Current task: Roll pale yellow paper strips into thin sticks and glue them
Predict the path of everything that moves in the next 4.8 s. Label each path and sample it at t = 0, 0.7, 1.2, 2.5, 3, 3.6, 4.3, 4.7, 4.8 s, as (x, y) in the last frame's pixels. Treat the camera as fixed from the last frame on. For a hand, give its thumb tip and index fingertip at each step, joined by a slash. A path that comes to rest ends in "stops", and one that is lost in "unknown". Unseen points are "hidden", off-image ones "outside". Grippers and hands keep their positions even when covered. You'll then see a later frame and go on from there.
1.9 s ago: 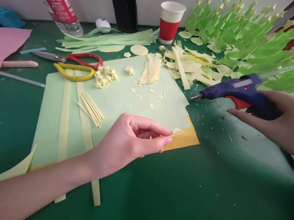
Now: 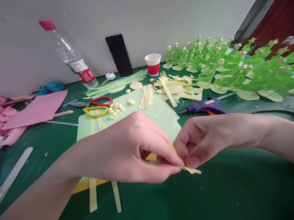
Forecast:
pale yellow rolled paper stick: (179, 166) (179, 166) (180, 164) (172, 151) (171, 144) (168, 114) (169, 120) (171, 110) (173, 110)
left hand: (174, 164)/(179, 182) (177, 166)/(181, 181) (179, 162)/(183, 177) (173, 151)/(169, 168) (165, 141)/(158, 157) (167, 112)/(172, 131) (175, 118)/(181, 136) (173, 108)/(177, 126) (174, 107)/(178, 124)
right hand: (186, 172)/(191, 174) (187, 177)/(189, 178) (185, 168)/(189, 175) (176, 157)/(192, 165) (173, 145)/(183, 152) (191, 111)/(183, 108) (186, 125)/(189, 131) unknown

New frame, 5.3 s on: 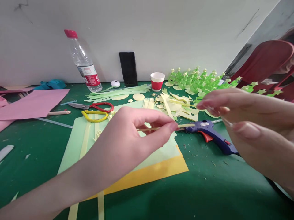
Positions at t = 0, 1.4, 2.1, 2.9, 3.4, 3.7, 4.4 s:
pale yellow rolled paper stick: (170, 127) (159, 115) (175, 132) (178, 143) (183, 141) (186, 140) (177, 135)
left hand: (173, 125)/(175, 141) (159, 114)/(155, 132) (177, 131)/(182, 146) (182, 138)/(183, 161) (187, 144)/(193, 158) (187, 143)/(189, 153) (180, 136)/(182, 152)
right hand: (214, 117)/(198, 114) (187, 101)/(181, 109) (184, 133)/(178, 136) (186, 145)/(192, 158) (189, 139)/(198, 151) (187, 138)/(199, 146) (183, 137)/(191, 139)

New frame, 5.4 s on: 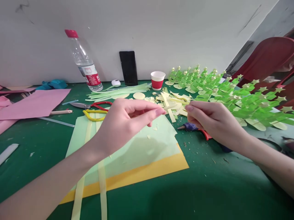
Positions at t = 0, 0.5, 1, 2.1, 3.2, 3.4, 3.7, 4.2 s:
left hand: (160, 113)/(169, 118) (156, 110)/(161, 117) stops
right hand: (185, 110)/(201, 125) (165, 115)/(167, 118) (161, 109)/(181, 116) (159, 118)/(167, 125) (161, 115)/(161, 121) (162, 116)/(160, 120) (162, 114)/(159, 115) (163, 107)/(168, 116)

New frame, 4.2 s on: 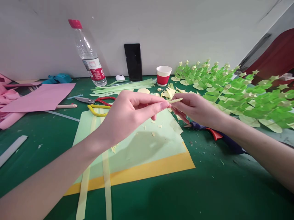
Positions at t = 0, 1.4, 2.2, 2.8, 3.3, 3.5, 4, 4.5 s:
right hand: (170, 104)/(176, 113) (169, 112)/(167, 111) (174, 102)/(177, 113) (168, 108)/(171, 115) (169, 111)/(166, 115) (167, 114)/(173, 121) (170, 113)/(162, 117) (171, 109)/(166, 90)

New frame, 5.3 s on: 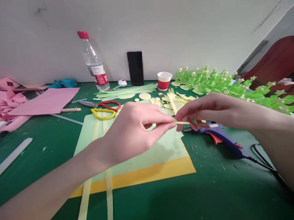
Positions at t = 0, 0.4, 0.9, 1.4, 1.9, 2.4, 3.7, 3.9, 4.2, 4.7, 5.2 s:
pale yellow rolled paper stick: (174, 123) (177, 125) (179, 128) (176, 125) (170, 119) (167, 119) (174, 126) (175, 125) (175, 125) (172, 123) (173, 122)
left hand: (174, 123)/(178, 135) (174, 124)/(178, 135) (173, 126)/(173, 139) (170, 123)/(168, 133) (165, 119)/(165, 128) (166, 121)/(170, 127) (169, 125)/(169, 141) (169, 125)/(168, 142) (170, 125)/(170, 140) (172, 123)/(171, 137) (169, 123)/(171, 134)
right hand: (186, 118)/(174, 127) (175, 132)/(189, 144) (176, 136)/(188, 145) (178, 128)/(175, 138) (180, 118)/(178, 120) (173, 120)/(169, 116) (182, 118)/(178, 125) (182, 118)/(178, 126) (182, 117)/(180, 127) (180, 116)/(182, 120) (182, 117)/(186, 125)

